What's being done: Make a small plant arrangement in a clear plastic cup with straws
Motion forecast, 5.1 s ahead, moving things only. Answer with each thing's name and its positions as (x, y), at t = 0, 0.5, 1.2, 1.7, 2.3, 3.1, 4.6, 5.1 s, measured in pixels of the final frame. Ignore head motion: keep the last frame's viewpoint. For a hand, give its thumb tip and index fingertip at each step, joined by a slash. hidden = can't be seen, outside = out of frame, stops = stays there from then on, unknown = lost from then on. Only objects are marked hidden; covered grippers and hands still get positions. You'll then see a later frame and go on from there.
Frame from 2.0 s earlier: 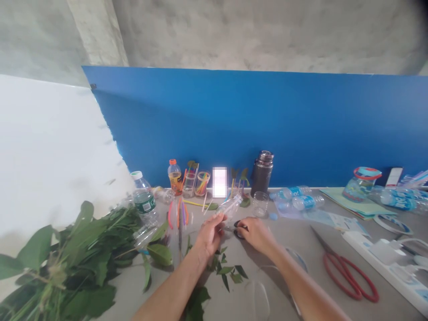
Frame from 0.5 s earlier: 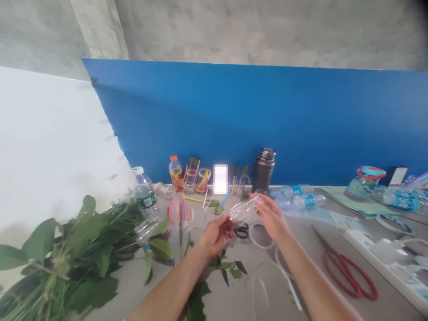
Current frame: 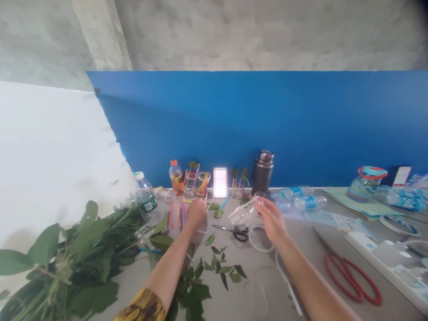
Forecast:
short white straw: (210, 205) (208, 206) (230, 197) (233, 203) (248, 216) stops
left hand: (203, 206)/(205, 209) (206, 206)/(206, 208) (233, 210)/(229, 208) (234, 217)/(229, 214) (236, 222)/(233, 220) (237, 224)/(233, 222) (237, 215)/(236, 213) (236, 213)/(237, 211)

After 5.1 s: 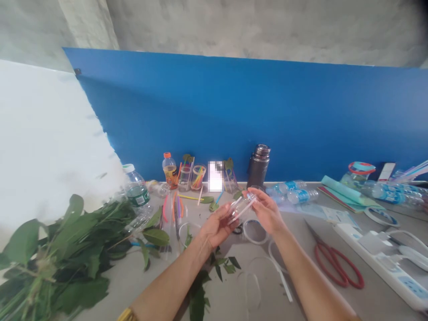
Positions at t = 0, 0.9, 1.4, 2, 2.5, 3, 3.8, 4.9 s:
clear plastic cup: (241, 206) (243, 205) (244, 205) (240, 208) (240, 207) (243, 206) (242, 207) (250, 205)
left hand: (231, 206)/(232, 205) (229, 206)/(229, 206) (229, 208)/(228, 207) (232, 210)/(228, 206) (232, 210)/(229, 207) (231, 209)/(229, 204) (232, 210)/(231, 201) (238, 214)/(232, 204)

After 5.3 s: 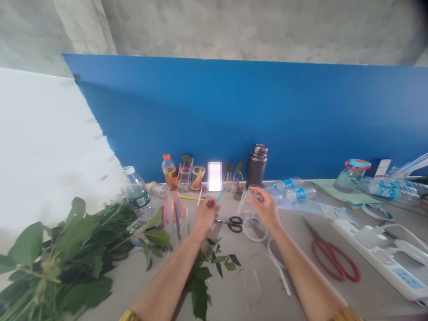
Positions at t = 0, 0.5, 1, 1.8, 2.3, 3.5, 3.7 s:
left hand: (220, 205)/(217, 201) (206, 198)/(206, 196) (214, 209)/(216, 210) (191, 194)/(195, 195) (198, 175)/(201, 173) (199, 174)/(198, 174) (198, 174)/(197, 174)
right hand: (249, 197)/(251, 190) (244, 194)/(246, 187) (246, 195)/(248, 189) (228, 222)/(228, 229) (207, 197)/(205, 201) unknown

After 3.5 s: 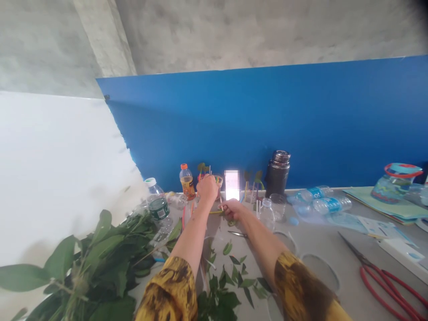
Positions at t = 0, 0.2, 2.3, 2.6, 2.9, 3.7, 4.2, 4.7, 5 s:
short pale pink straw: (221, 205) (222, 205) (214, 214) (220, 206) (224, 205) (228, 204) (236, 197) (238, 202) (235, 202)
left hand: (216, 182)/(215, 183) (216, 182)/(215, 183) (222, 184)/(220, 186) (214, 181)/(214, 184) (211, 180)/(214, 182) (215, 178)/(217, 183) (237, 202)/(235, 204) (242, 213)/(240, 212) (240, 211)/(237, 212)

